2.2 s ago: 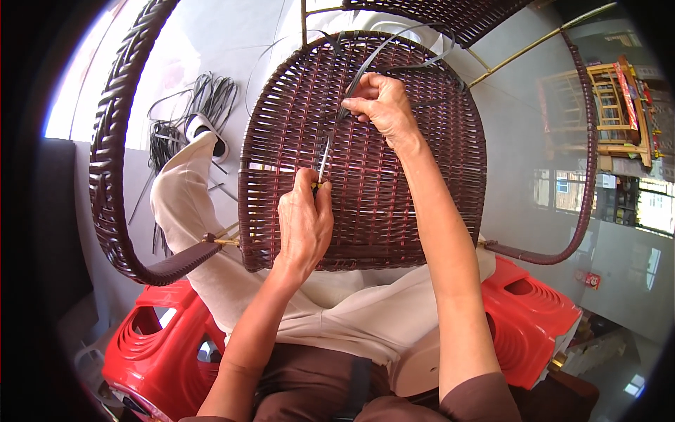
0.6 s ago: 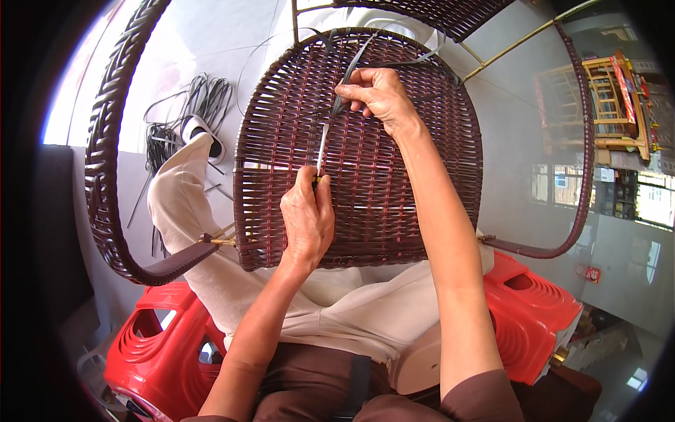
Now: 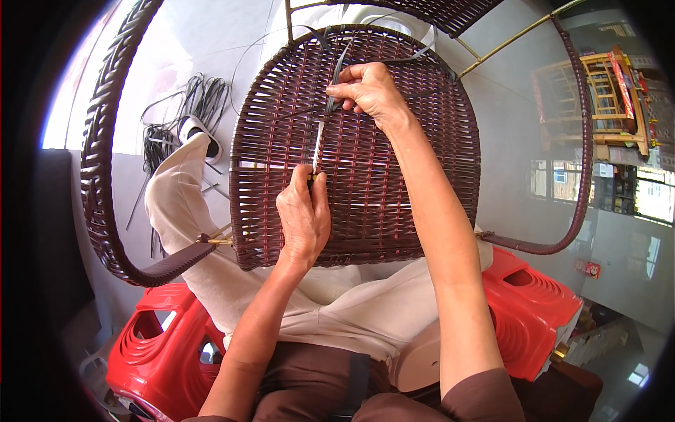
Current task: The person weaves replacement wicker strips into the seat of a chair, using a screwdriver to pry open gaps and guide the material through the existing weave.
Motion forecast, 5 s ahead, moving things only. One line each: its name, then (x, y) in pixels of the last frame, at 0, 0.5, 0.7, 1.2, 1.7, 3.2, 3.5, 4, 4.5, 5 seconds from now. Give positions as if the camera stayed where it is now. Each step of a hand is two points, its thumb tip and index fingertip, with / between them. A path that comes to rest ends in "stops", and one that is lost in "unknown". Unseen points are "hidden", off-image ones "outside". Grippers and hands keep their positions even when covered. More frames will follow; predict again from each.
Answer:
flathead screwdriver with black and yellow handle: (315, 166) (306, 184) (309, 180) (305, 168) (309, 171) (311, 169) (312, 168) (309, 188) (306, 176) (313, 179)
left hand: (321, 175)/(314, 175) (310, 193)/(305, 195) (313, 187)/(305, 186) (310, 180)/(301, 182) (312, 180)/(308, 180) (315, 179)/(309, 176) (316, 179)/(310, 176) (314, 196)/(307, 196) (311, 185)/(302, 193) (316, 187)/(311, 190)

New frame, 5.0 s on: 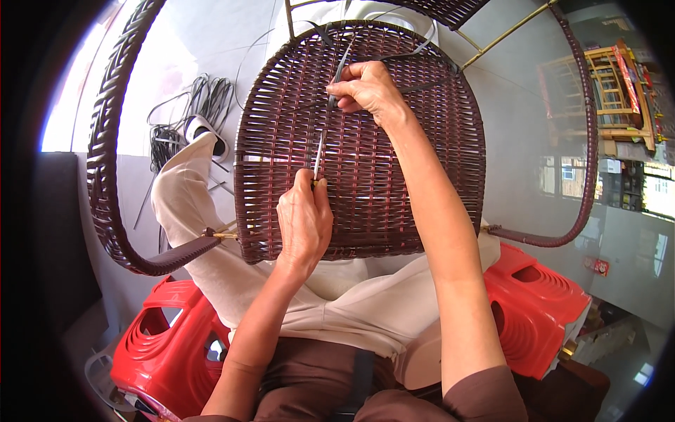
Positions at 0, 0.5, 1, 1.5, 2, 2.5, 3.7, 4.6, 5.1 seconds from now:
flathead screwdriver with black and yellow handle: (316, 172) (317, 171) (317, 171) (318, 171) (305, 193) (309, 177) (318, 179) stops
left hand: (320, 180)/(315, 183) (322, 183)/(316, 180) (321, 182)/(316, 180) (322, 184)/(317, 181) (311, 200)/(306, 201) (313, 185)/(304, 191) (323, 188)/(317, 192) (323, 191)/(319, 187) (323, 189)/(320, 186)

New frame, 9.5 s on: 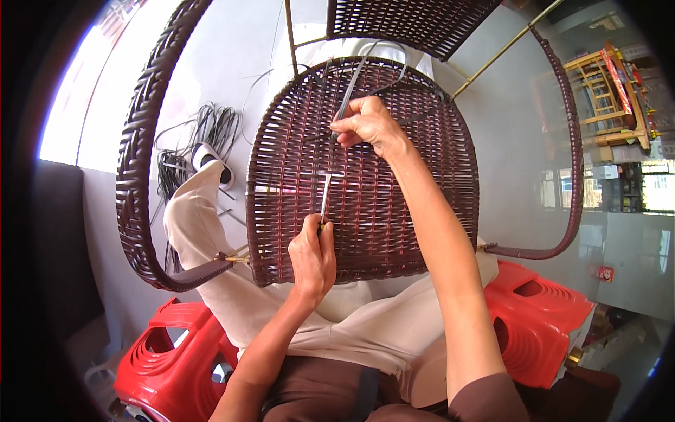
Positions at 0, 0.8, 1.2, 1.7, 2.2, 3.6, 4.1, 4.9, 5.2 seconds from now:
flathead screwdriver with black and yellow handle: (323, 214) (322, 213) (323, 213) (322, 214) (322, 213) (322, 213) (316, 235) (318, 220) (318, 223)
dark wicker strip: (345, 101) (335, 108) stops
left hand: (327, 224)/(322, 221) (327, 224)/(321, 221) (327, 224)/(322, 221) (329, 224)/(323, 220) (327, 222)/(322, 219) (327, 223)/(322, 220) (322, 245)/(318, 245) (321, 228)/(315, 231) (323, 231)/(317, 230)
right hand: (333, 126)/(335, 124) (362, 142)/(363, 138) (348, 179)/(344, 172) (345, 180)/(344, 172) (349, 168)/(344, 166) (330, 127)/(335, 127) stops

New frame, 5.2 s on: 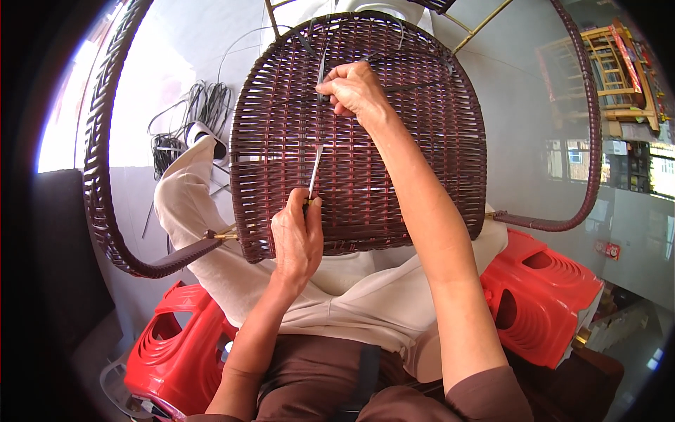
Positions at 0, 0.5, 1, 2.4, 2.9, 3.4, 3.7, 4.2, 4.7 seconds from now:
flathead screwdriver with black and yellow handle: (310, 192) (310, 187) (313, 184) (312, 185) (311, 182) (310, 180) (311, 179) stops

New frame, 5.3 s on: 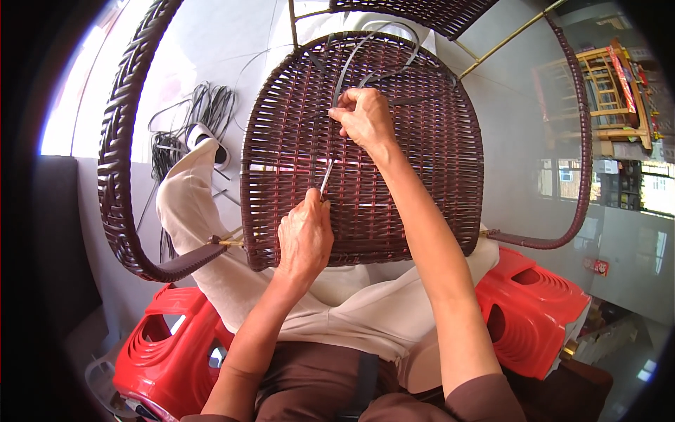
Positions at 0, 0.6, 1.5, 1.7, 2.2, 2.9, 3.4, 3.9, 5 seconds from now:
flathead screwdriver with black and yellow handle: (323, 189) (321, 190) (323, 188) (322, 188) (324, 191) (324, 192) (308, 231) (374, 213) (370, 172)
left hand: (325, 203)/(314, 209) (323, 202)/(314, 206) (325, 204)/(315, 206) (323, 203)/(315, 207) (328, 203)/(319, 210) (327, 202)/(318, 209) (318, 240)/(315, 241) (360, 254)/(359, 223) (329, 205)/(328, 176)
right hand: (331, 112)/(337, 112) (328, 112)/(331, 112) (326, 113)/(330, 116) (328, 107)/(332, 107) (327, 111)/(331, 114) (328, 112)/(330, 114) (356, 145)/(358, 151) (369, 220)/(355, 225) (372, 175)/(374, 176)

